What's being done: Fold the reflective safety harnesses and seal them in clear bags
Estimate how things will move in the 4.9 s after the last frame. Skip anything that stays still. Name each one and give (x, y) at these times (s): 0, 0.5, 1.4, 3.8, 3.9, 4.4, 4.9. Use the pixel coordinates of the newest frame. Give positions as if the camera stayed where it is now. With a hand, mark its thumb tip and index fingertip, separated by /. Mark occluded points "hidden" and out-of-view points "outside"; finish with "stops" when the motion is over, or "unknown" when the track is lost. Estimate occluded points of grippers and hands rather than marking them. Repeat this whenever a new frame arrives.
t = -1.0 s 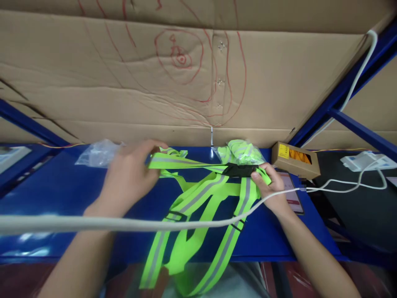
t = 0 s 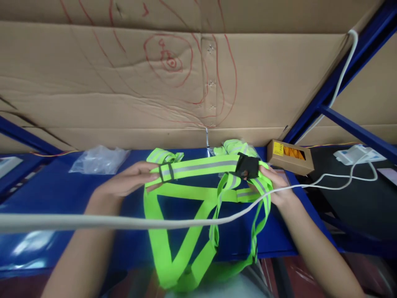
neon green reflective harness with black buckle: (205, 199) (207, 217) (202, 223) (192, 209) (193, 205) (191, 206) (196, 207)
left hand: (163, 174)/(156, 185) (224, 192)/(229, 174) (208, 190)/(211, 185) (95, 143)/(117, 142) (96, 143)/(118, 143) (104, 142)/(123, 144) (138, 156)/(150, 148)
right hand: (257, 166)/(247, 164) (235, 179)/(234, 174) (223, 189)/(229, 190) unknown

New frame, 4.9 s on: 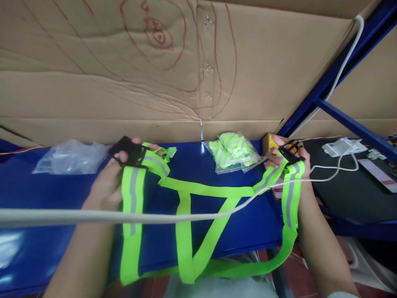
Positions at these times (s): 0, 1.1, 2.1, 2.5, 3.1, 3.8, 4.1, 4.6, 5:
neon green reflective harness with black buckle: (195, 207) (209, 222) (198, 229) (191, 217) (212, 208) (210, 206) (214, 201) (208, 186) (206, 165)
left hand: (124, 153)/(138, 143) (211, 202)/(211, 193) (178, 199)/(176, 195) (172, 173)/(168, 166) (210, 178)/(207, 175) (206, 176)/(206, 172) (205, 162)/(204, 155) (207, 145)/(200, 137) (208, 121)/(195, 99)
right hand: (299, 147)/(273, 139) (218, 196)/(210, 178) (236, 229)/(224, 211) (233, 209)/(220, 192) (232, 193)/(222, 183) (225, 184)/(215, 167) (210, 167)/(215, 166) (221, 144)/(191, 140) (205, 146)/(184, 133)

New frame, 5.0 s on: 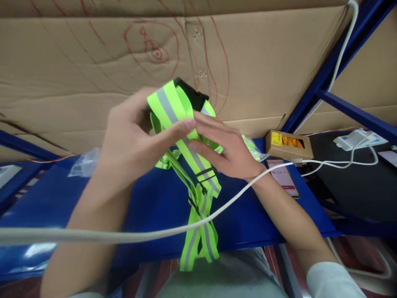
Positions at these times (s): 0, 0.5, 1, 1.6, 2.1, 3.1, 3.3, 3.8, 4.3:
neon green reflective harness with black buckle: (195, 161) (181, 134) (201, 158) (202, 167) (207, 174) (221, 186) (213, 183) (173, 192) (169, 195)
left hand: (194, 123)/(182, 105) (129, 38)/(154, 29) (179, 92)/(190, 93) (191, 115)/(190, 112) (199, 125)/(193, 122) (209, 235)/(233, 223) (188, 253)/(195, 248) unknown
right hand: (191, 145)/(175, 135) (234, 105)/(219, 77) (221, 109)/(204, 96) (211, 136)/(202, 110) (206, 131)/(206, 135) (231, 111)/(230, 117) (235, 114)/(235, 119) (212, 140)/(214, 144) (213, 141)/(214, 143)

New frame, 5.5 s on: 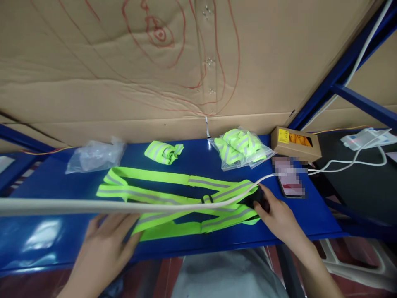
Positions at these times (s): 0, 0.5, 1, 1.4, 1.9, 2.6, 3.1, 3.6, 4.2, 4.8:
neon green reflective harness with black buckle: (186, 201) (191, 198) (185, 196) (191, 195) (195, 190) (198, 190) (200, 191) (206, 186) (209, 184) (209, 189)
left hand: (139, 224)/(148, 208) (166, 211)/(171, 196) (217, 245)/(225, 220) (229, 231)/(236, 196) (215, 219)/(229, 196) (207, 222)/(222, 188) (211, 208)/(227, 192) (238, 217)/(247, 196) (227, 205)/(238, 195) (229, 206)/(239, 190)
right hand: (257, 201)/(258, 184) (274, 205)/(262, 197) (261, 219)/(247, 213) (263, 227)/(252, 223) (256, 244)/(254, 236) (254, 251)/(248, 238) (249, 245)/(255, 242) (247, 240)/(252, 236) (252, 246)/(239, 236) (256, 249)/(240, 241)

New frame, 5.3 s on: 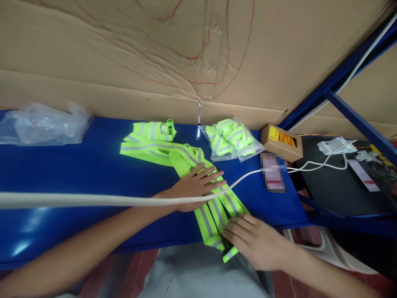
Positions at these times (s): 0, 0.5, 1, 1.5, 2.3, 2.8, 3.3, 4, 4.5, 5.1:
neon green reflective harness with black buckle: (198, 184) (192, 178) (196, 183) (196, 183) (199, 190) (196, 194) (203, 208) (198, 209) (201, 218) (199, 215)
left hand: (212, 198)/(227, 184) (211, 196)/(227, 184) (213, 197)/(226, 186) (217, 211)/(231, 197) (213, 202)/(228, 193) (213, 204)/(227, 191) (210, 198)/(224, 188) (210, 203)/(224, 188) (209, 203)/(222, 191) (202, 195)/(214, 185)
right hand: (235, 245)/(224, 235) (218, 220)/(214, 213) (219, 248)/(209, 220) (207, 237)/(216, 224) (209, 255)/(208, 215) (198, 220)/(208, 210) (209, 259)/(209, 228) (200, 241)/(207, 221) (215, 236)/(204, 226) (204, 236)/(200, 218)

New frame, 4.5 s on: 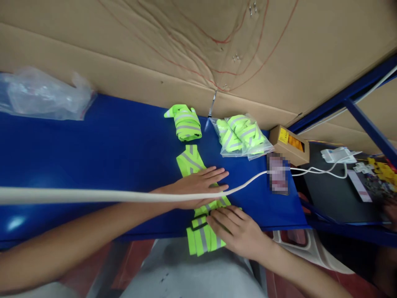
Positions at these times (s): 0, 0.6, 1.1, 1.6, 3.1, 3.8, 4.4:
neon green reflective harness with black buckle: (206, 211) (205, 208) (201, 204) (198, 219) (199, 190) (197, 184) (201, 178)
left hand: (214, 197)/(228, 187) (208, 189)/(221, 180) (207, 184)/(219, 176) (205, 180)/(219, 172) (200, 171)/(204, 170) (201, 170)/(203, 170) (200, 184)/(199, 174)
right hand: (219, 230)/(208, 219) (211, 230)/(207, 212) (207, 224)/(200, 198) (206, 248)/(202, 222) (203, 189)/(195, 183) (203, 196)/(199, 183) (200, 191)/(198, 168)

